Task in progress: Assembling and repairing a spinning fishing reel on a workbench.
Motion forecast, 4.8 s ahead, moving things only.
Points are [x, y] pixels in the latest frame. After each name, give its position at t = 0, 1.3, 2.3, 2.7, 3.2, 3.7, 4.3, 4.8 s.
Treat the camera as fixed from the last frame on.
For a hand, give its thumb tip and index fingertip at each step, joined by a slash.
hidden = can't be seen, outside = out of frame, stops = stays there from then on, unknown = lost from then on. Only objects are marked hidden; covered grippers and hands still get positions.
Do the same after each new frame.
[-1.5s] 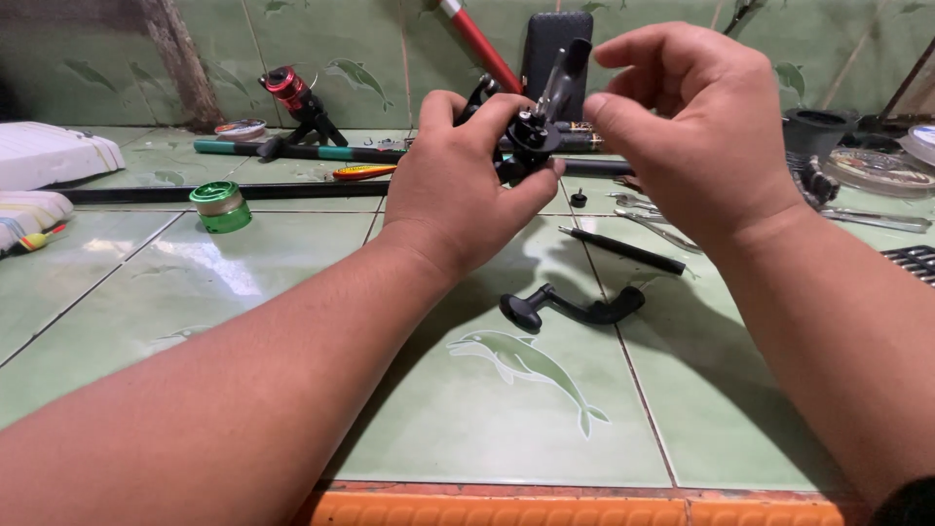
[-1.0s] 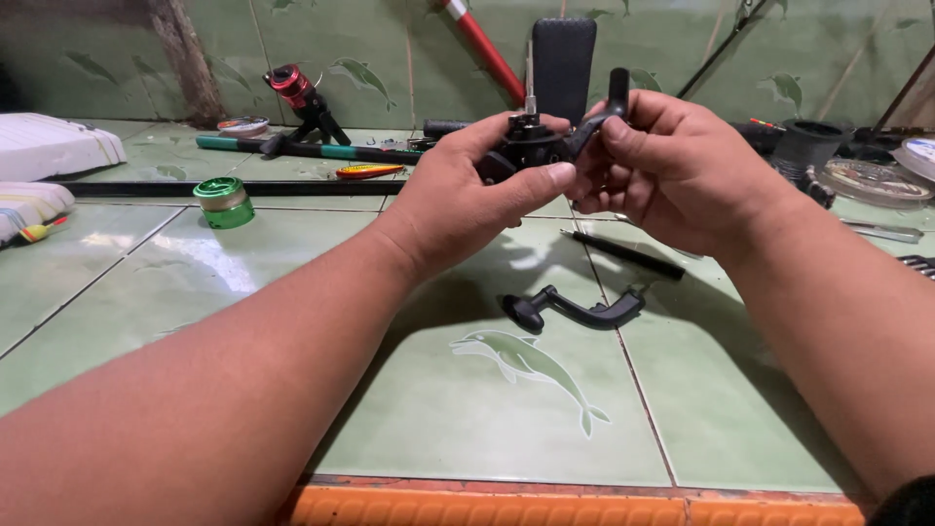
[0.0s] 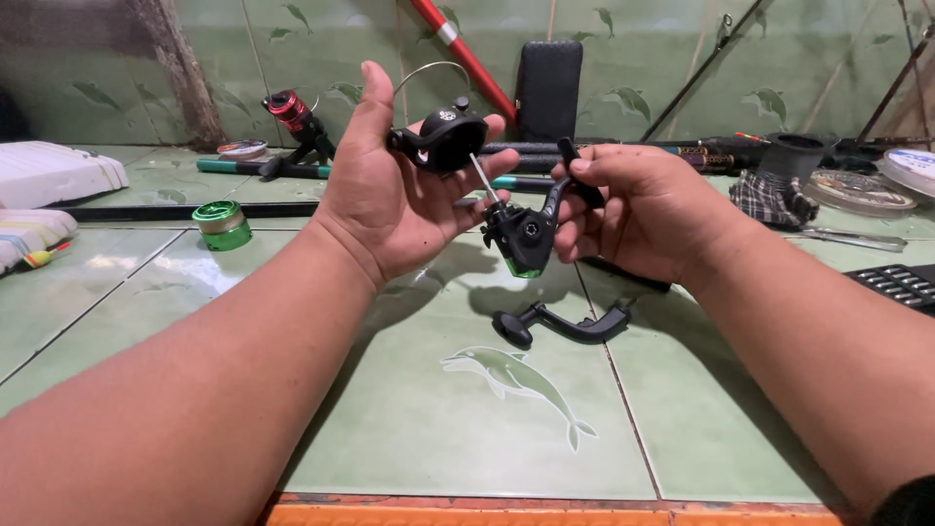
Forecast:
black spinning reel body: [526, 238] [514, 207] [527, 191] [523, 193] [532, 207] [526, 204] [499, 181] [417, 162]
black reel rotor with bail wire: [446, 140] [500, 152] [512, 140] [503, 138] [523, 150] [514, 163] [490, 126] [422, 122]
left hand: [362, 65]/[492, 120] [487, 175]/[508, 131] [473, 160]/[480, 120] [516, 134]/[525, 138] [492, 170]/[530, 160] [495, 190]/[545, 163] [503, 140]/[513, 149] [416, 126]/[403, 140]
right hand: [574, 172]/[559, 176] [581, 157]/[568, 152] [591, 143]/[579, 138] [585, 143]/[571, 141] [584, 150]/[568, 154] [582, 146]/[567, 145] [573, 148]/[571, 143] [556, 159]/[552, 154]

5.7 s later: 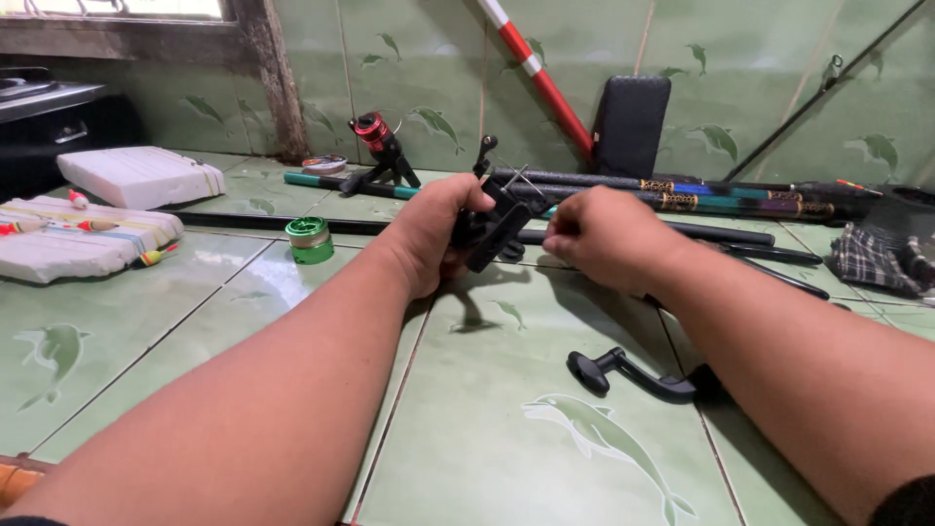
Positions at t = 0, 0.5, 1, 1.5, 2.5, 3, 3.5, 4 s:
black spinning reel body: [472, 237] [547, 258] [552, 262] [565, 270] [563, 273] stops
black reel rotor with bail wire: [494, 200] [576, 231] [585, 237] [595, 244] [595, 248] stops
small metal rotor nut: [609, 228] [632, 203] [623, 213] [612, 232] hidden hidden hidden hidden
left hand: [491, 206]/[487, 212] [569, 234]/[568, 234] [578, 236]/[579, 234] [590, 243]/[591, 241] [588, 250]/[586, 249] [589, 252]/[587, 251] stops
right hand: [551, 245]/[553, 246] [638, 207]/[625, 190] [632, 216]/[619, 200] [615, 244]/[608, 227] [606, 252]/[597, 233] [608, 255]/[601, 237] [612, 259]/[605, 242] [619, 256]/[601, 247]

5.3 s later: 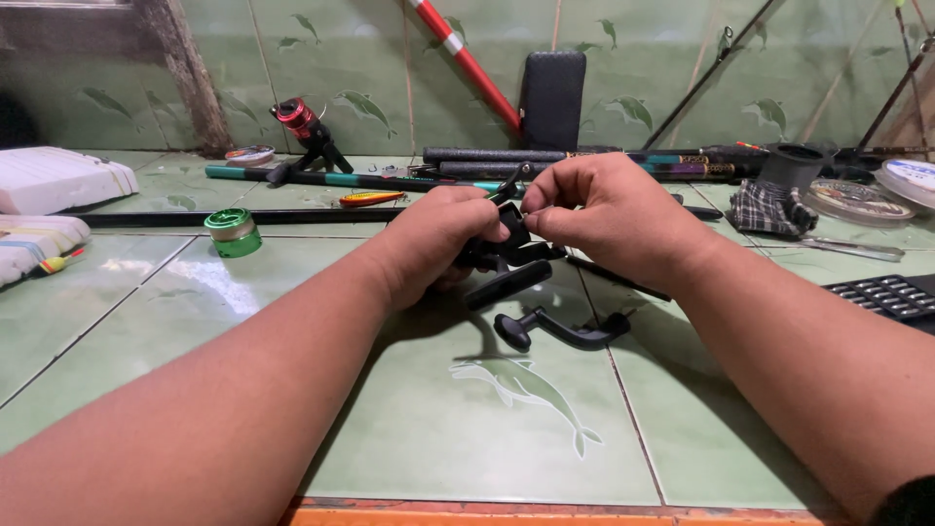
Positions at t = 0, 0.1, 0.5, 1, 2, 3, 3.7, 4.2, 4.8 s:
left hand: [501, 230]/[500, 230] [499, 230]/[499, 232] [496, 229]/[497, 232] [495, 228]/[492, 235] [492, 217]/[479, 225] [496, 227]/[490, 232] [495, 227]/[487, 231] [494, 226]/[490, 233] [490, 220]/[486, 226]

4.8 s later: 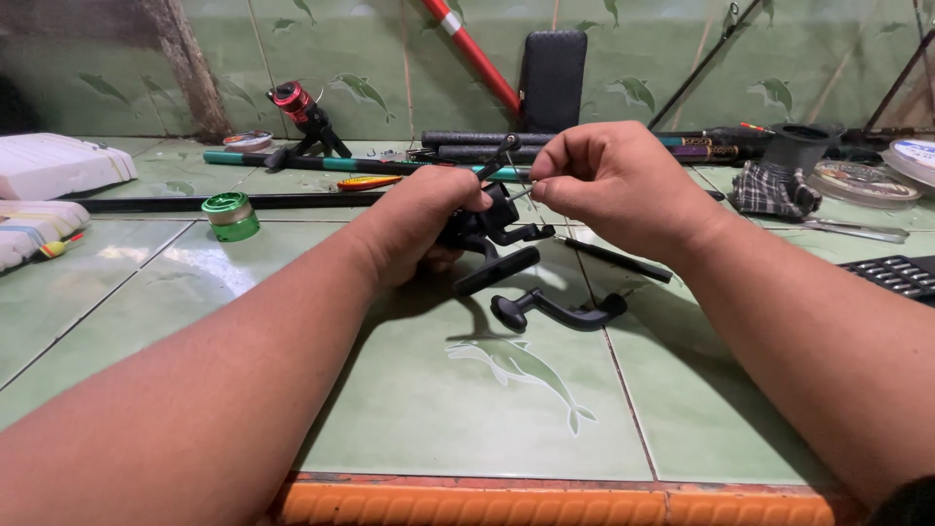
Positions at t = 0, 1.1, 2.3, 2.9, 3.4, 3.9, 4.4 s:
right hand: [545, 194]/[536, 190] [530, 210]/[516, 202] [522, 215]/[509, 205] [522, 196]/[517, 204] [523, 206]/[514, 203] stops

